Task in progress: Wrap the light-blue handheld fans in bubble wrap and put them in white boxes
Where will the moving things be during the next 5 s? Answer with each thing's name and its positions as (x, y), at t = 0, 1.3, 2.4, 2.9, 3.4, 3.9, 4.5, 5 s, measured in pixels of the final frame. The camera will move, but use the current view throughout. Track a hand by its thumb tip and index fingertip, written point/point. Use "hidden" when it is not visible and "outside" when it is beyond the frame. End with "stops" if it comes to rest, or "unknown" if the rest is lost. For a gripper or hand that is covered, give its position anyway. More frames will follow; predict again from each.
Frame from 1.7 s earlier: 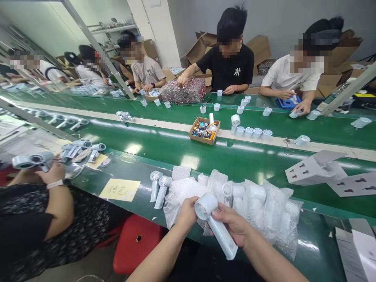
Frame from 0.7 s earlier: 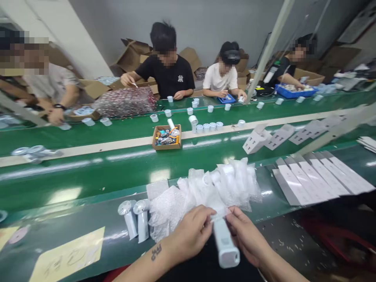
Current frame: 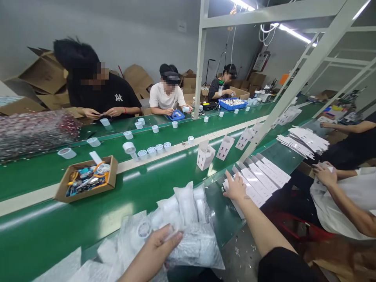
light-blue handheld fan: (191, 247) (229, 193) (181, 169) hidden hidden hidden hidden hidden
light-blue handheld fan: outside outside outside outside (129, 264) outside outside outside
bubble wrap bag: (193, 247) (230, 193) (181, 169) hidden hidden hidden hidden hidden
bubble wrap bag: hidden hidden hidden outside outside (104, 273) (115, 262) outside
white box: (237, 197) (223, 193) (203, 155) stops
left hand: (186, 233)/(185, 240) (228, 206)/(231, 196) outside outside outside (85, 259)/(78, 274) outside outside
right hand: (223, 193)/(224, 180) (221, 209)/(219, 197) (187, 170)/(188, 159) (106, 266)/(109, 269) (136, 245)/(137, 245) (161, 279)/(161, 271) outside/(160, 270) outside

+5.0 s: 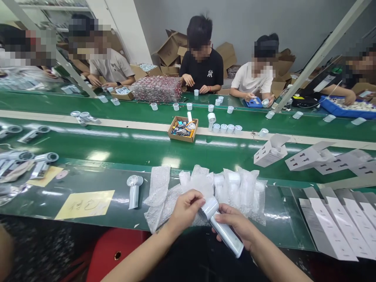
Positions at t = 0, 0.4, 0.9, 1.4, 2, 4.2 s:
light-blue handheld fan: (222, 226) (245, 236) (314, 273) (324, 204) (305, 170) hidden
bubble wrap bag: (199, 188) (222, 186) (273, 227) (296, 210) (285, 172) hidden
white box: (313, 225) (313, 225) (313, 225) (313, 225) (290, 207) (250, 147)
left hand: (202, 198)/(200, 202) (208, 204)/(214, 209) (289, 242)/(287, 246) (305, 222)/(300, 215) (279, 169)/(268, 165) (136, 199)/(134, 201)
right hand: (215, 218)/(212, 211) (237, 218)/(235, 207) (301, 255)/(308, 276) (317, 205)/(306, 210) (301, 205)/(303, 189) (226, 164)/(227, 162)

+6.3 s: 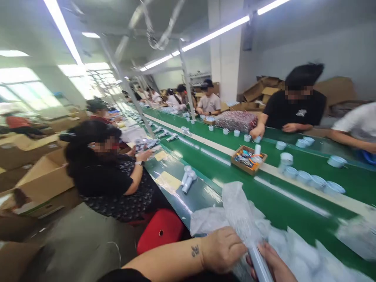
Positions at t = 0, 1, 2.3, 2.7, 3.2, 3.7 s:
light-blue handheld fan: (254, 249) outside hidden outside (340, 209) (311, 195)
bubble wrap bag: (238, 213) outside hidden outside (340, 209) (311, 195)
white box: hidden outside outside outside (321, 206) (358, 227)
left hand: (242, 259)/(244, 260) outside outside outside (215, 195)/(214, 199) (200, 187)/(197, 193)
right hand: (252, 240)/(250, 243) outside outside outside (328, 214)/(337, 209) (267, 212)/(271, 217)

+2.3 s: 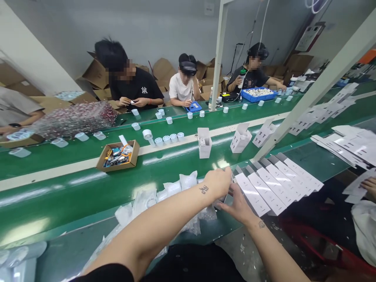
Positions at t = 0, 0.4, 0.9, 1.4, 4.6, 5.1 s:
light-blue handheld fan: hidden (227, 189) (172, 154) (141, 165) hidden hidden
light-blue handheld fan: (26, 260) (26, 260) (26, 260) (36, 269) hidden (131, 281)
bubble wrap bag: hidden (226, 189) (172, 154) (141, 165) hidden hidden
bubble wrap bag: hidden hidden hidden outside (107, 246) (114, 246)
white box: (226, 192) (228, 185) (184, 154) (201, 147) stops
left hand: (226, 187)/(227, 178) (229, 216)/(229, 205) (66, 253)/(74, 256) (45, 267)/(45, 280) (98, 281)/outside outside
right hand: (220, 201)/(227, 186) (227, 197)/(232, 184) (172, 161)/(176, 154) (119, 210)/(134, 204) unknown

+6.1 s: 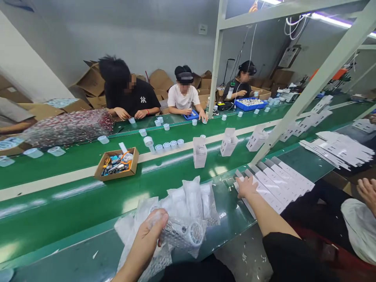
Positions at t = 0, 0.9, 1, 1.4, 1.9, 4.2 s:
light-blue handheld fan: (182, 232) (227, 196) (227, 194) (187, 156) (179, 160) hidden
light-blue handheld fan: (6, 276) (6, 276) (6, 276) (6, 276) outside hidden
bubble wrap bag: (181, 232) (227, 196) (227, 194) (187, 156) (179, 160) hidden
bubble wrap bag: hidden hidden hidden hidden (152, 250) (121, 247)
white box: (247, 196) (224, 193) (225, 191) (186, 156) (203, 151) (203, 151)
left hand: (168, 215)/(167, 222) (232, 215)/(228, 194) (233, 219)/(229, 196) (133, 224)/(137, 230) outside (120, 275)/(128, 261)
right hand: (241, 191)/(237, 178) (224, 205)/(226, 188) (226, 204)/(228, 188) (186, 164)/(189, 150) unknown

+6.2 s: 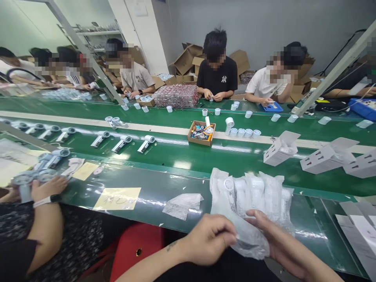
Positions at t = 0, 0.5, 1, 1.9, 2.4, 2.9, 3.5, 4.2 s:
light-blue handheld fan: (242, 231) (266, 215) (290, 220) (338, 182) (344, 208) (340, 179) hidden hidden
bubble wrap bag: (240, 229) (265, 213) (290, 220) (336, 180) (344, 208) (340, 179) hidden hidden
bubble wrap bag: (183, 205) (195, 200) (199, 196) (206, 185) (206, 185) (206, 185) (199, 183) (199, 191)
white box: (351, 244) (351, 244) (351, 244) (328, 194) (318, 206) (320, 172) (265, 142) (268, 142)
left hand: (237, 239)/(238, 244) (189, 198)/(191, 199) unknown
right hand: (248, 218)/(243, 223) (268, 216)/(265, 208) (302, 230)/(291, 216) (353, 215)/(350, 194) (323, 216)/(334, 206) (326, 185)/(342, 173) (266, 145)/(274, 138) (206, 184)/(204, 178)

